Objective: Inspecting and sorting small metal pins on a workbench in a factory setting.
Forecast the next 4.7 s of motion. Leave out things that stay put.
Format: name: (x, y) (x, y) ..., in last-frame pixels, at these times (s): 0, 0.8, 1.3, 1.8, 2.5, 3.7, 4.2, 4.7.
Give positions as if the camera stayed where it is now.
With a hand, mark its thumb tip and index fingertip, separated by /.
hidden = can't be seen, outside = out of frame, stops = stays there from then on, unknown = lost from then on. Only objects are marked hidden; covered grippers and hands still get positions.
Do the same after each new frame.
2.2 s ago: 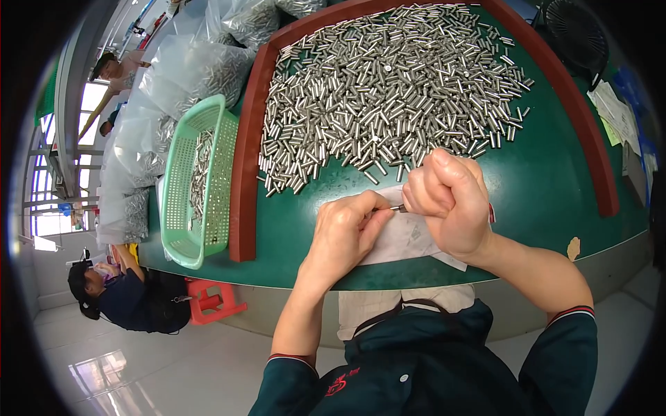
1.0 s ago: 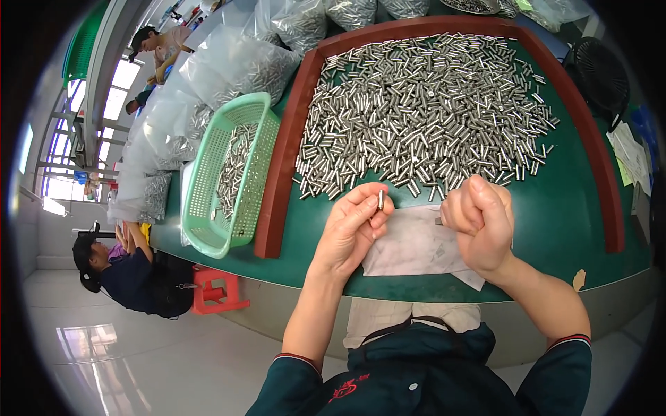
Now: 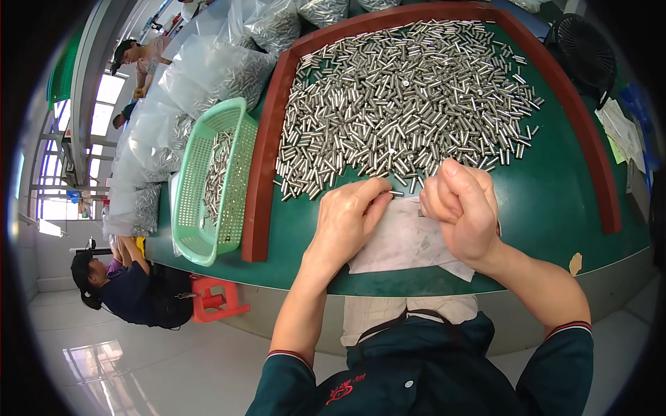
small steel pin: (395, 193) (405, 214) (406, 214) (407, 214) (362, 197) hidden hidden hidden
small steel pin: hidden hidden hidden hidden hidden (395, 196) (400, 206) (404, 215)
left hand: (387, 198)/(384, 191) (394, 220)/(393, 215) (395, 220)/(391, 218) (395, 220)/(393, 218) (353, 197)/(366, 183) (385, 202)/(377, 201) unknown

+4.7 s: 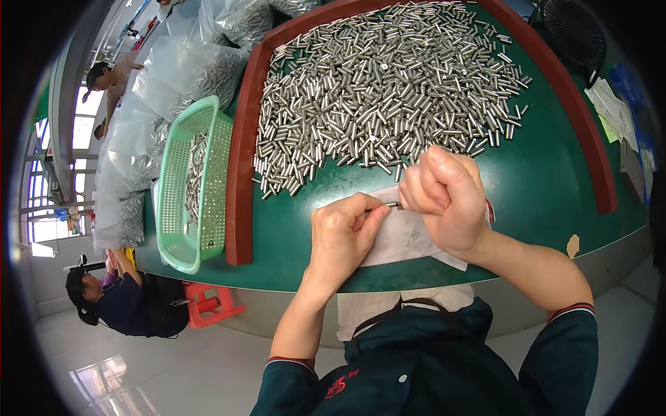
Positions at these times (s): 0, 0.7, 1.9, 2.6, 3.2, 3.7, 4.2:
small steel pin: (391, 205) (392, 205) (347, 190) hidden hidden hidden hidden
left hand: (379, 210)/(371, 210) (380, 212)/(373, 212) (333, 189)/(349, 179) (358, 172)/(360, 154) (386, 216)/(379, 208) (383, 216)/(376, 213) (384, 216)/(379, 213)

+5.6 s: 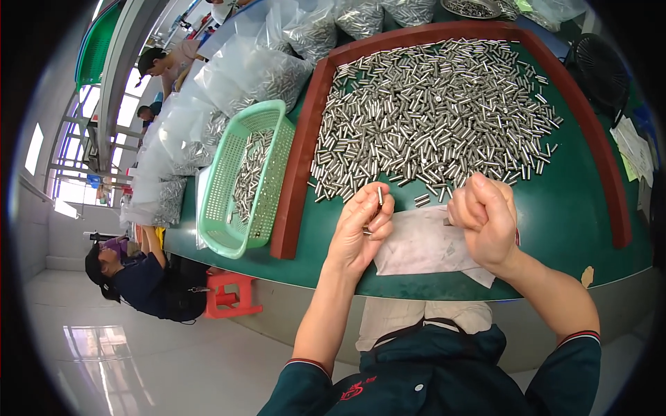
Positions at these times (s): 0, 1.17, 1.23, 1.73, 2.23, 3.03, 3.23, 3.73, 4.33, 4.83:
small steel pin: hidden (424, 200) (424, 203) (432, 224) (435, 224) (430, 223) (410, 217) (391, 203) hidden hidden
left hand: (369, 195)/(381, 190) (417, 204)/(411, 203) (417, 210)/(411, 208) (423, 227)/(418, 227) (424, 228)/(421, 226) (421, 226)/(418, 224) (402, 219)/(399, 219) (382, 204)/(393, 191) (397, 188)/(389, 185) (418, 222)/(412, 222)

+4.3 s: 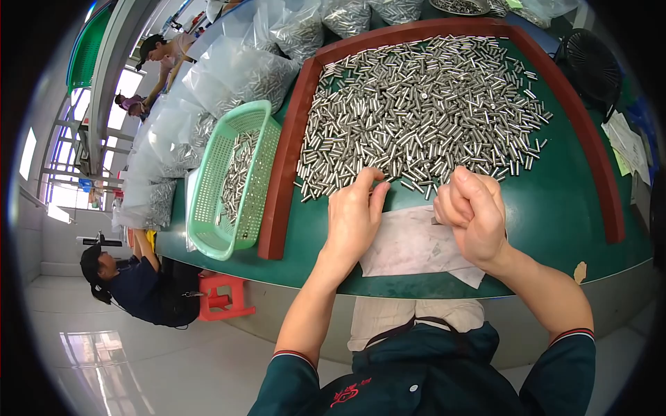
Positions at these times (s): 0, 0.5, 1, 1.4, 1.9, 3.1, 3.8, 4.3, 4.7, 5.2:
small metal hand tool: (436, 220) (431, 217) (426, 214) (424, 214) (423, 213) hidden (428, 220) (425, 220) stops
left hand: (383, 186)/(375, 183) (405, 221)/(399, 221) (405, 219)/(402, 220) (404, 218)/(401, 219) (403, 218)/(403, 216) (371, 181)/(369, 177) (397, 232)/(403, 224) (405, 230)/(400, 226) stops

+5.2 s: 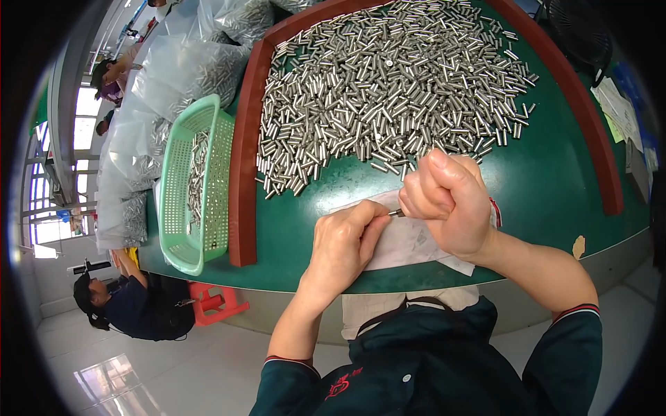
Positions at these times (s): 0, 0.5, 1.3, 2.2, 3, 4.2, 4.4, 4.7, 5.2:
small metal hand tool: (401, 212) (405, 216) (413, 205) (416, 204) hidden hidden (407, 208) (410, 210) hidden
small steel pin: (392, 213) (392, 212) (353, 185) hidden hidden hidden hidden hidden hidden
small steel pin: hidden hidden hidden (385, 191) (397, 207) (398, 208) (397, 208) (399, 207) (336, 194)
left hand: (382, 217)/(377, 218) (382, 217)/(376, 217) (340, 185)/(354, 178) (373, 195)/(368, 191) (383, 213)/(379, 212) (385, 215)/(382, 213) (385, 216)/(382, 213) (384, 214)/(386, 211) (326, 199)/(324, 206)
right hand: (431, 151)/(451, 204) (419, 161)/(442, 206) (436, 144)/(456, 193) (439, 138)/(460, 191) unknown

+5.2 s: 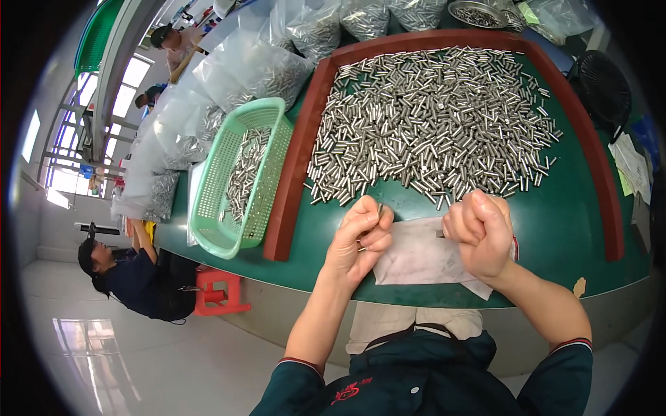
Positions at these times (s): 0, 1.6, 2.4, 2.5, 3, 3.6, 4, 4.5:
small steel pin: hidden hidden hidden hidden (401, 202) (407, 211) (426, 235) (427, 236)
left hand: (371, 213)/(367, 219) (385, 181)/(405, 169) (392, 195)/(401, 184) (397, 197)/(398, 190) (396, 205)/(388, 201) (395, 214)/(397, 211) (418, 246)/(420, 236) (416, 240)/(417, 233)

